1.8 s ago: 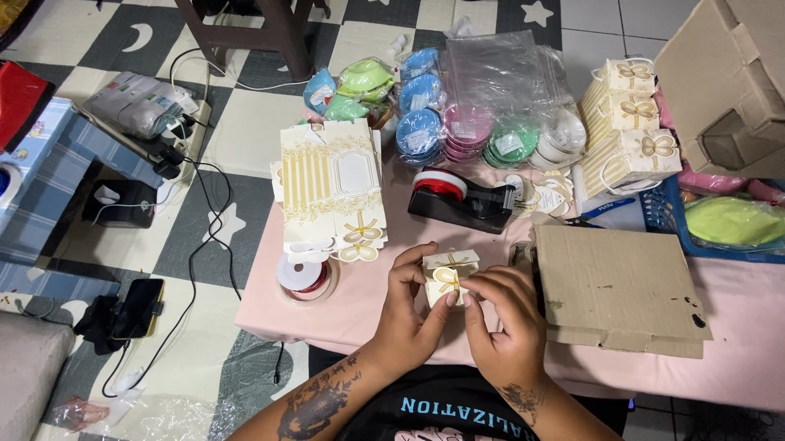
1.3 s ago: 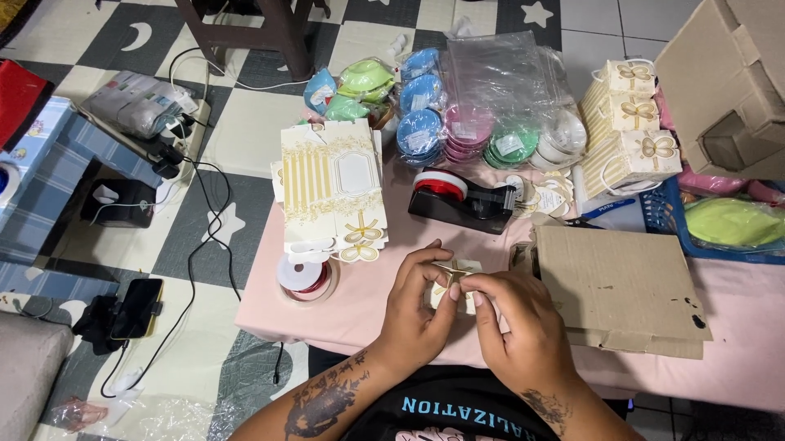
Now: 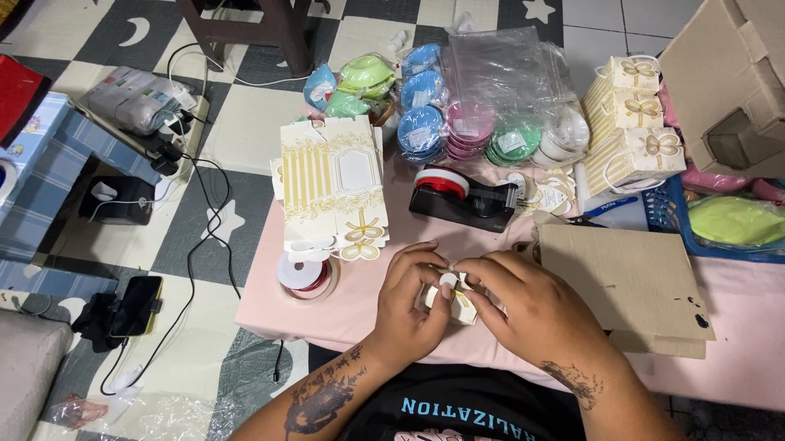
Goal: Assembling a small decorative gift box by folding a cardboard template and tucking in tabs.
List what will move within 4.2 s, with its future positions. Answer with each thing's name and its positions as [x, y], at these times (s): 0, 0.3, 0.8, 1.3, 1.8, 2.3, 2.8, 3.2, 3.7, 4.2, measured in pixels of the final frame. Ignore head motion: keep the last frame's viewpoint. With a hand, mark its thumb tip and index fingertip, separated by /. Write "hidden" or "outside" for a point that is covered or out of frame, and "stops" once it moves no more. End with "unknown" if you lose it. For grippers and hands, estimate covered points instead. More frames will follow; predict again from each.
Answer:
left hand: [444, 284]/[442, 286] [448, 283]/[443, 274] [454, 281]/[461, 268] [461, 301]/[460, 270] [466, 316]/[459, 269] [464, 320]/[430, 274] [463, 316]/[439, 263] [463, 303]/[455, 269] [461, 299]/[457, 273] [476, 301]/[459, 271]
right hand: [472, 295]/[459, 269] [467, 304]/[461, 279] [465, 295]/[465, 273] [468, 291]/[471, 268] [460, 285]/[465, 272] [464, 280]/[465, 277] [464, 286]/[463, 291] [463, 299]/[464, 291] [500, 274]/[452, 266] [487, 283]/[477, 272]

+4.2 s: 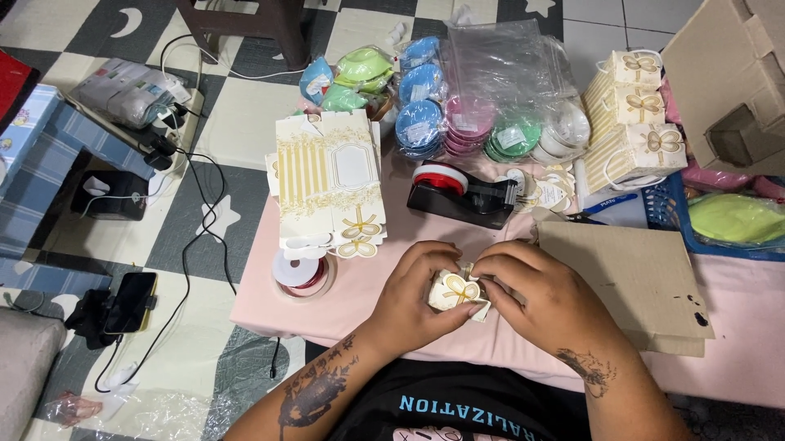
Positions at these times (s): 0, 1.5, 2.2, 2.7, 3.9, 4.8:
left hand: [476, 300]/[459, 270] [452, 284]/[467, 263] [449, 270]/[450, 262] [433, 259]/[451, 257] [458, 281]/[456, 284] [451, 279]/[447, 283]
right hand: [487, 282]/[477, 271] [478, 298]/[471, 278] [469, 313]/[460, 293] [456, 321]/[464, 291] [479, 279]/[469, 273] [482, 285]/[480, 280]

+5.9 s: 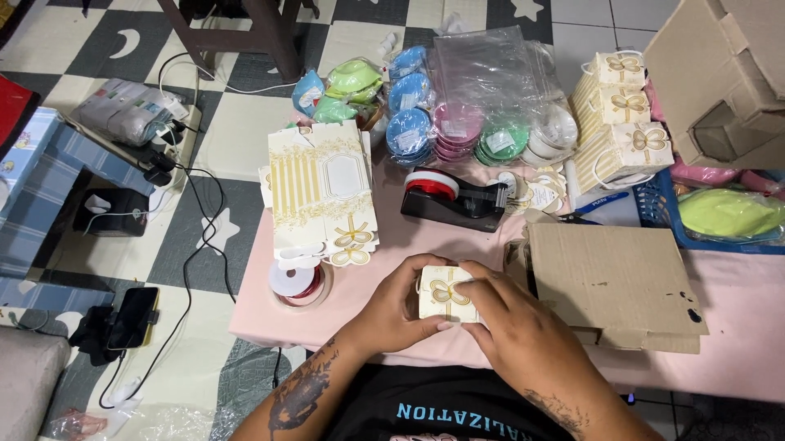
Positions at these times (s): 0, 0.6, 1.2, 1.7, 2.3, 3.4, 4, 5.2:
small cream gift box with gold bow: [448, 294] [447, 274] [479, 257] stops
left hand: [449, 323]/[444, 263] [449, 308]/[449, 283] [478, 291]/[473, 263] [482, 287]/[476, 260] [481, 285]/[474, 259] stops
right hand: [468, 325]/[462, 293] [474, 302]/[458, 279] [499, 186]/[487, 187] [483, 196]/[491, 202] [493, 190]/[498, 197] [513, 204]/[515, 211] [521, 205]/[522, 218] [489, 246]/[469, 230]

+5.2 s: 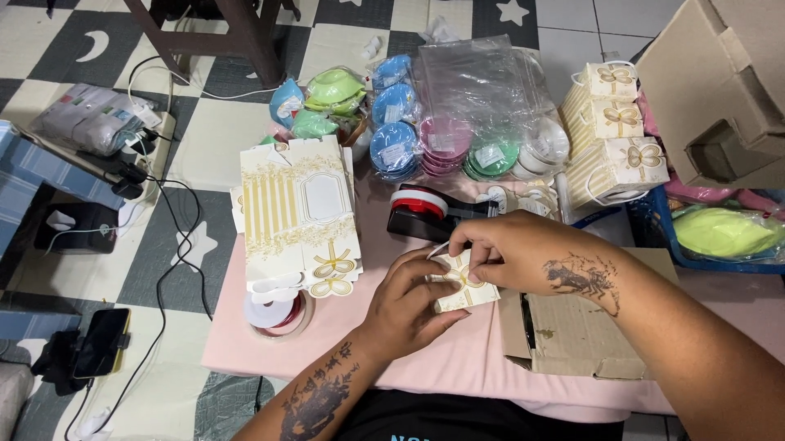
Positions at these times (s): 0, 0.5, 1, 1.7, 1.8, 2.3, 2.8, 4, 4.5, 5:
left hand: [467, 313]/[457, 290] [465, 313]/[451, 294] [465, 314]/[450, 294] [465, 312]/[450, 294] [466, 311]/[449, 293] [466, 310]/[451, 285] [467, 309]/[454, 288] [463, 310]/[430, 263] [463, 319]/[434, 257] [467, 317]/[437, 256]
right hand: [478, 274]/[457, 256] [473, 274]/[456, 254] [471, 275]/[455, 254] [466, 279]/[452, 256] [464, 279]/[453, 258] [461, 282]/[459, 257] [465, 278]/[463, 233] [469, 259]/[462, 226] [469, 261]/[447, 240] [478, 302]/[481, 248]

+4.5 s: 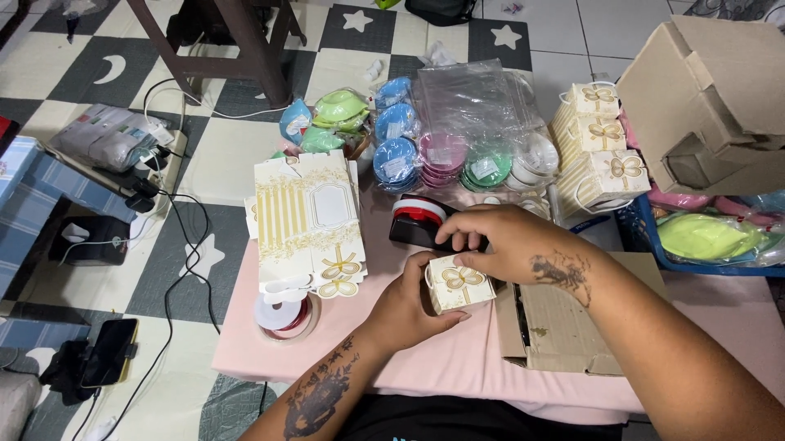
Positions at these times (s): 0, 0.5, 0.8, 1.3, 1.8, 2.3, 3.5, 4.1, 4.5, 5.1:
small cream gift box with gold bow: [460, 283] [460, 283] [456, 282] [458, 289] [458, 286] [421, 273] [379, 248] stops
flat brown cardboard box: [589, 314] [589, 314] [589, 314] [589, 314] [589, 314] [589, 314] [589, 314] [589, 314] [596, 310] [705, 334]
left hand: [463, 319]/[435, 261] [467, 317]/[438, 261] [457, 313]/[440, 267] [456, 323]/[440, 266] [457, 316]/[424, 273] [395, 346]/[384, 332] [393, 350]/[384, 345] [512, 363]/[495, 296] [539, 349]/[523, 292] [630, 355]/[611, 295]
right hand: [468, 263]/[447, 244] [476, 301]/[479, 250] [442, 310]/[476, 245] [483, 314]/[452, 255] [447, 316]/[454, 242] [417, 306]/[412, 234] [492, 293]/[480, 247] [655, 336]/[674, 292] [653, 365]/[658, 322] [779, 375]/[767, 342]

